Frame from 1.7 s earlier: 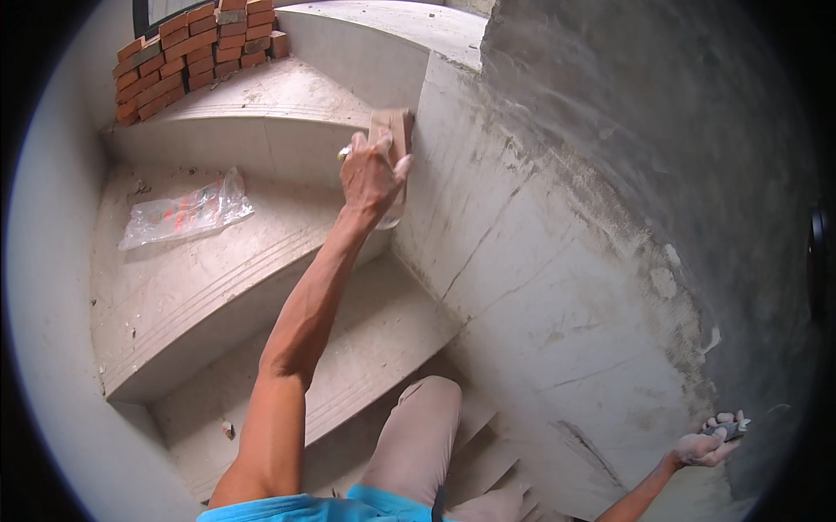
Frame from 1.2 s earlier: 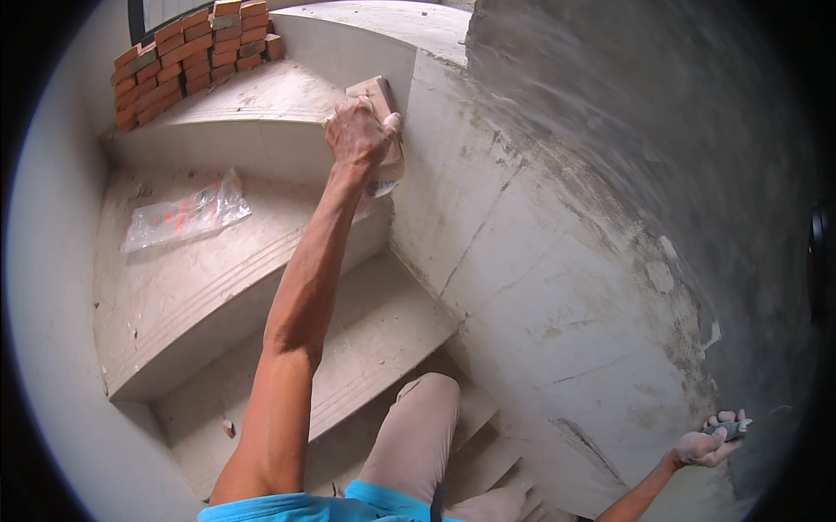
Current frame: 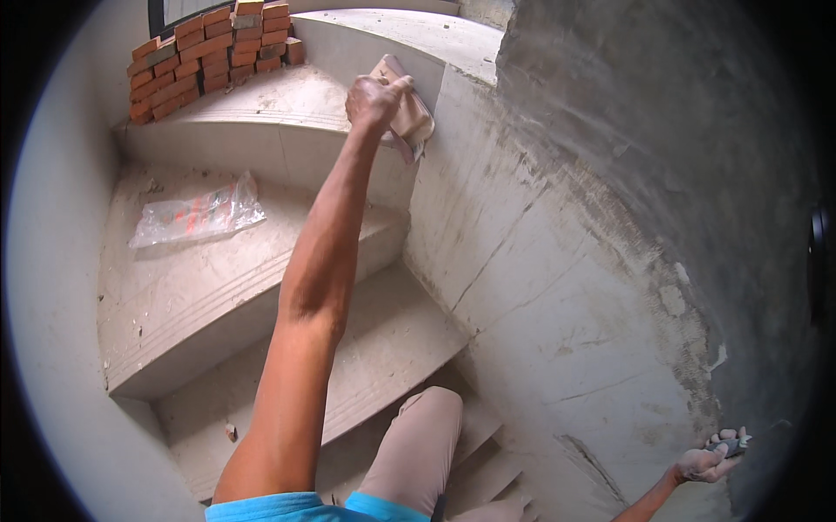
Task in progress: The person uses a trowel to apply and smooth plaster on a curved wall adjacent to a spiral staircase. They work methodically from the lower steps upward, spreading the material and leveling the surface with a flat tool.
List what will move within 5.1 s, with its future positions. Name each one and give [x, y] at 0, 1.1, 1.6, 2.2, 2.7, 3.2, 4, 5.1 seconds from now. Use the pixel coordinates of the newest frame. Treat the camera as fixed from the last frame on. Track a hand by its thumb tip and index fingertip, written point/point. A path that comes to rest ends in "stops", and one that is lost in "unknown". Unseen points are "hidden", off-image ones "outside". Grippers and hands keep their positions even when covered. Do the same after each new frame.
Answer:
wooden sanding float with sandpaper: [401, 104] [409, 113] [438, 148] [482, 194] [479, 178] [473, 181] [500, 208] [560, 241]
left hand: [411, 84]/[395, 92] [416, 93]/[401, 96] [445, 132]/[429, 130] [496, 189]/[469, 158] [493, 175]/[464, 149] [493, 184]/[469, 154] [522, 233]/[502, 186] [572, 267]/[567, 223]

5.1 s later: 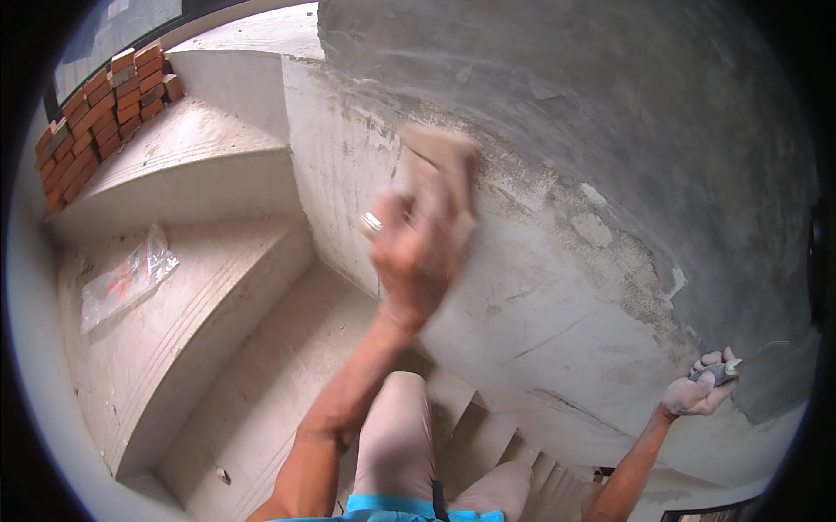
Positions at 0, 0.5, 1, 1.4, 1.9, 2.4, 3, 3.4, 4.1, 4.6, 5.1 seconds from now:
wooden sanding float with sandpaper: [440, 196] [454, 217] [492, 265] [426, 216] [432, 254] [392, 295] [378, 293] [386, 304] [379, 284] [390, 303] [370, 286]
left hand: [467, 220]/[440, 175] [474, 234]/[460, 189] [505, 274]/[505, 238] [453, 241]/[427, 196] [453, 273]/[429, 237] [391, 279]/[372, 274] [370, 279]/[355, 279] [379, 288]/[371, 289] [366, 273]/[357, 273] [376, 288]/[373, 289] [361, 268]/[353, 270]

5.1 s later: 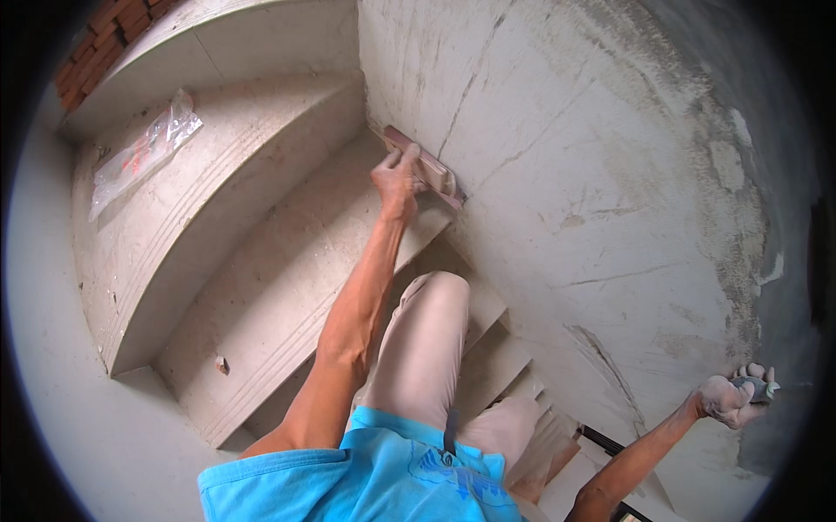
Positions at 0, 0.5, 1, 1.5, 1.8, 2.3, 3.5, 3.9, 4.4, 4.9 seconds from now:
wooden sanding float with sandpaper: [422, 167] [472, 235] [465, 235] [461, 236] [486, 253] [480, 250] [335, 239] [337, 239] stops
putty knife with green-grey handle: [771, 388] [768, 390] [768, 393] [768, 393] [769, 392] [771, 393] [497, 265] [484, 239] [477, 239] [490, 243]
left hand: [417, 145]/[406, 148] [472, 216]/[456, 207] [462, 213]/[444, 207] [463, 219]/[448, 214] [487, 240]/[467, 223] [487, 239]/[471, 226] [347, 250]/[337, 231] stops
right hand: [753, 385]/[768, 372] [754, 385]/[768, 372] [752, 385]/[767, 373] [751, 387]/[769, 375] [751, 386]/[768, 372] [751, 385]/[768, 374] [506, 279]/[490, 275] [486, 256]/[480, 258] [480, 257]/[474, 257] [501, 262]/[500, 246]

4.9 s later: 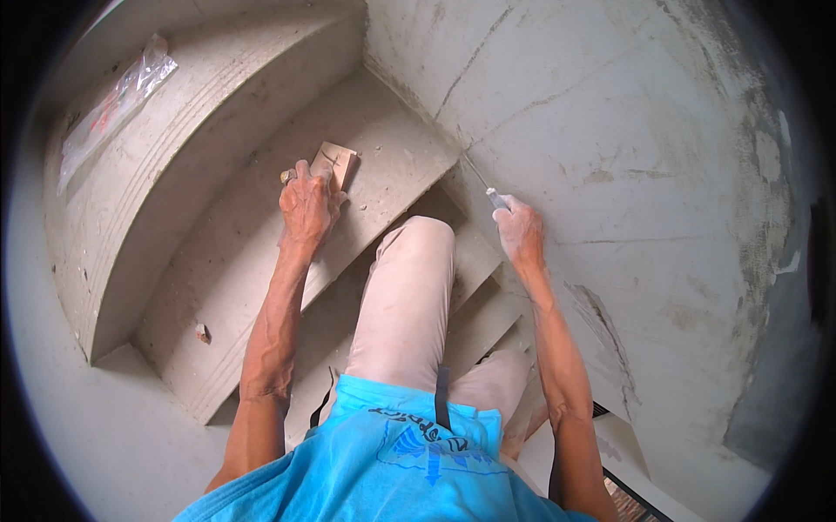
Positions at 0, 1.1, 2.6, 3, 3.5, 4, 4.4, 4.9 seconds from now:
wooden sanding float with sandpaper: [328, 183] [326, 184] [326, 182] [324, 183] [324, 183] [325, 184] [320, 193] [461, 161]
putty knife with green-grey handle: [491, 192] [471, 163] [481, 197] [472, 189] [472, 187] [476, 190] [489, 236] [726, 431]
left hand: [337, 198]/[327, 179] [336, 196]/[324, 176] [337, 199]/[328, 177] [335, 195]/[324, 176] [337, 199]/[326, 176] [339, 199]/[325, 175] [339, 189]/[315, 162] [462, 144]/[435, 143]
right hand: [503, 212]/[501, 196] [486, 190]/[488, 171] [495, 214]/[497, 195] [490, 209]/[493, 189] [486, 207]/[490, 193] [487, 208]/[490, 194] [502, 258]/[501, 238] [706, 420]/[733, 389]

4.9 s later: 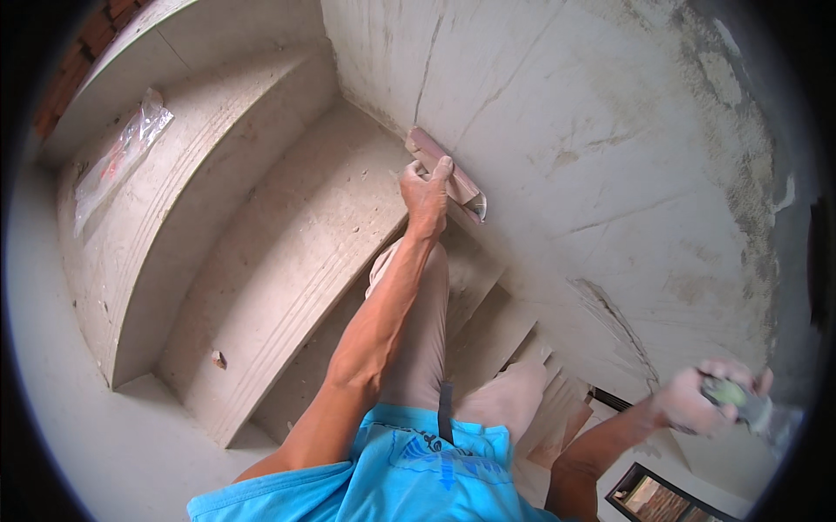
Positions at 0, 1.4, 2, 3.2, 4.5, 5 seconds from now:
wooden sanding float with sandpaper: [445, 174] [469, 169] [468, 200] [496, 24] outside outside
putty knife with green-grey handle: [754, 408] [789, 357] [794, 352] [798, 368] [795, 352] [796, 353]
left hand: [442, 156]/[420, 160] [473, 165]/[452, 162] [467, 180]/[452, 184] [537, 50]/outside outside outside
right hand: [729, 400]/[756, 361] [785, 370]/[798, 335] [790, 353]/[803, 324] [784, 360]/[797, 335] [784, 348]/[796, 322] [783, 350]/[795, 325]

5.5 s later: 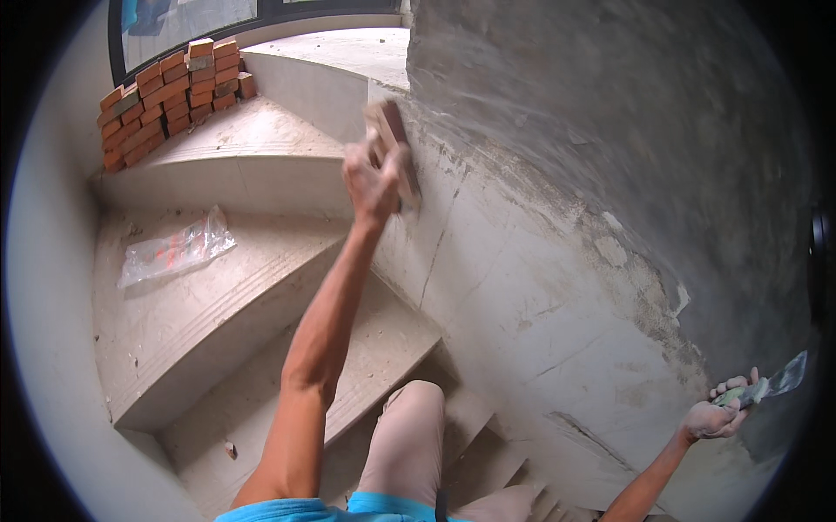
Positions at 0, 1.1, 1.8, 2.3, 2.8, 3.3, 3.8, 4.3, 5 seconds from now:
wooden sanding float with sandpaper: [393, 157] [481, 170] [658, 308] [654, 282] [587, 201] [603, 223] [596, 302] [600, 174] [645, 249]
putty knife with green-grey handle: [759, 390] [747, 398] [734, 410] [727, 425] [719, 436] [718, 430] [715, 425] [712, 426] [708, 435]
left hand: [404, 149]/[376, 134] [501, 195]/[481, 153] [646, 321]/[669, 302] [639, 287]/[659, 261] [597, 231]/[595, 187] [604, 255]/[610, 215] [591, 319]/[605, 295] [599, 208]/[602, 165] [641, 262]/[649, 231]
right hand: [740, 396]/[755, 370] [729, 412]/[738, 386] [716, 424]/[725, 400] [710, 437]/[718, 416] [706, 447]/[712, 427] [706, 442]/[712, 421] [703, 440]/[708, 420] [701, 439]/[705, 419] [698, 447]/[702, 429]

